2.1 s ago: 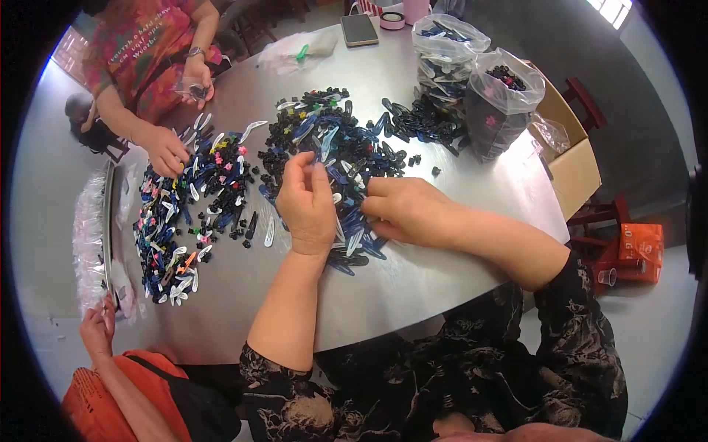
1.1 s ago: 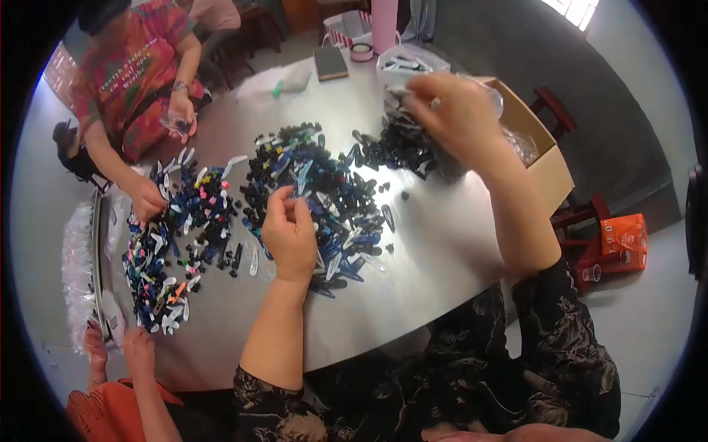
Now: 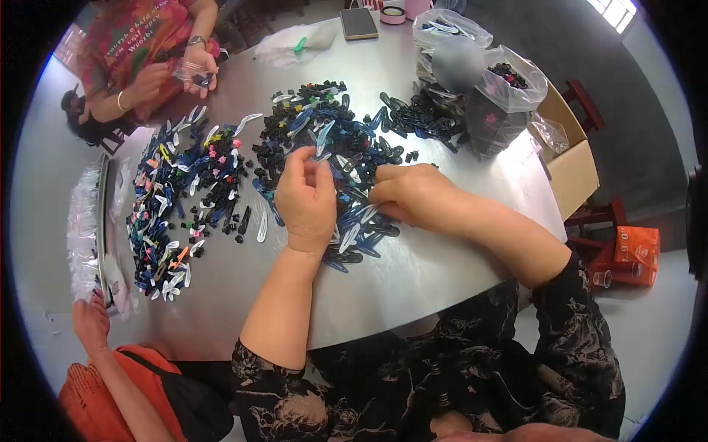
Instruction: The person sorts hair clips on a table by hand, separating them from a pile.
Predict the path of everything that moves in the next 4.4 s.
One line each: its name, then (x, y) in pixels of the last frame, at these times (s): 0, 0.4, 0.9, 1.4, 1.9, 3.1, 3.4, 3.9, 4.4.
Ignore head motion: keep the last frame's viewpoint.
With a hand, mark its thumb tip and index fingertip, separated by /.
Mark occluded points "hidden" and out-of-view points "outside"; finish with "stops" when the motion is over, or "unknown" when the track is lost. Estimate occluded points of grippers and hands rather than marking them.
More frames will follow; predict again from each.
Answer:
light blue snap hair clip: (323, 137) (323, 137) (323, 137) (323, 137) (315, 167) (353, 170) (355, 174) hidden hidden
left hand: (324, 164)/(314, 152) (325, 163)/(316, 152) (313, 161)/(308, 150) (279, 159)/(281, 147) (272, 160)/(284, 148) (336, 170)/(337, 155) (319, 167)/(322, 155) (321, 167)/(313, 158) (354, 177)/(319, 152)
right hand: (385, 209)/(377, 202) (389, 200)/(382, 193) (464, 29)/(464, 23) (338, 141)/(331, 135) (341, 163)/(334, 160) (370, 173)/(362, 165) (371, 179)/(363, 171) (419, 126)/(414, 122) (368, 117)/(364, 108)

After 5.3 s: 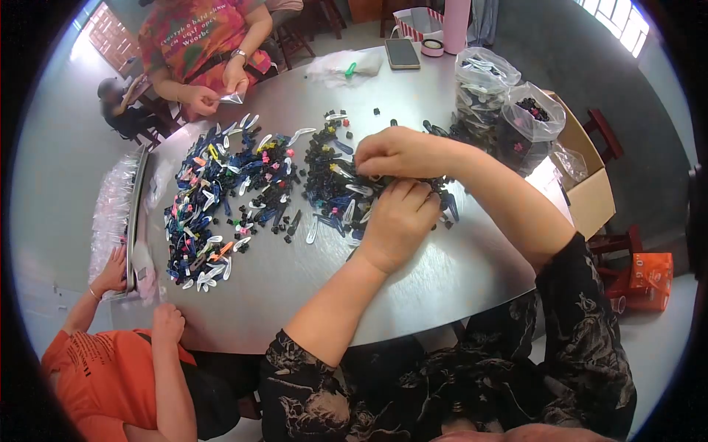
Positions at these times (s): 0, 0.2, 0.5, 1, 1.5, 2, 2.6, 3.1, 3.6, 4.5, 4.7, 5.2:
left hand: (434, 216)/(434, 203) (440, 219)/(437, 210) (451, 244)/(454, 230) (454, 246)/(462, 215) (449, 235)/(453, 207) (449, 237)/(451, 211) (448, 242)/(448, 216) (450, 242)/(442, 223) (449, 243)/(441, 224) (439, 236)/(435, 229) (435, 234)/(432, 232) (434, 230)/(431, 231)
right hand: (367, 172)/(365, 171) (409, 179)/(403, 180) (540, 352)/(509, 377) (604, 350)/(577, 386) (607, 350)/(579, 387) (575, 364)/(555, 394) (483, 253)/(471, 248) (457, 147)/(462, 144) (470, 168)/(469, 159) (413, 173)/(397, 159) (409, 183)/(396, 176) (429, 177)/(417, 171)

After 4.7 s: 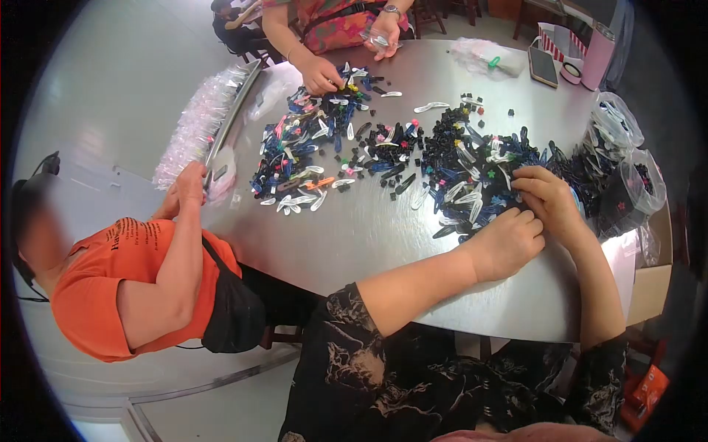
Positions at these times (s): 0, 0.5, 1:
right hand: (526, 194)/(518, 182) (544, 196)/(536, 186) (556, 212)/(556, 206)

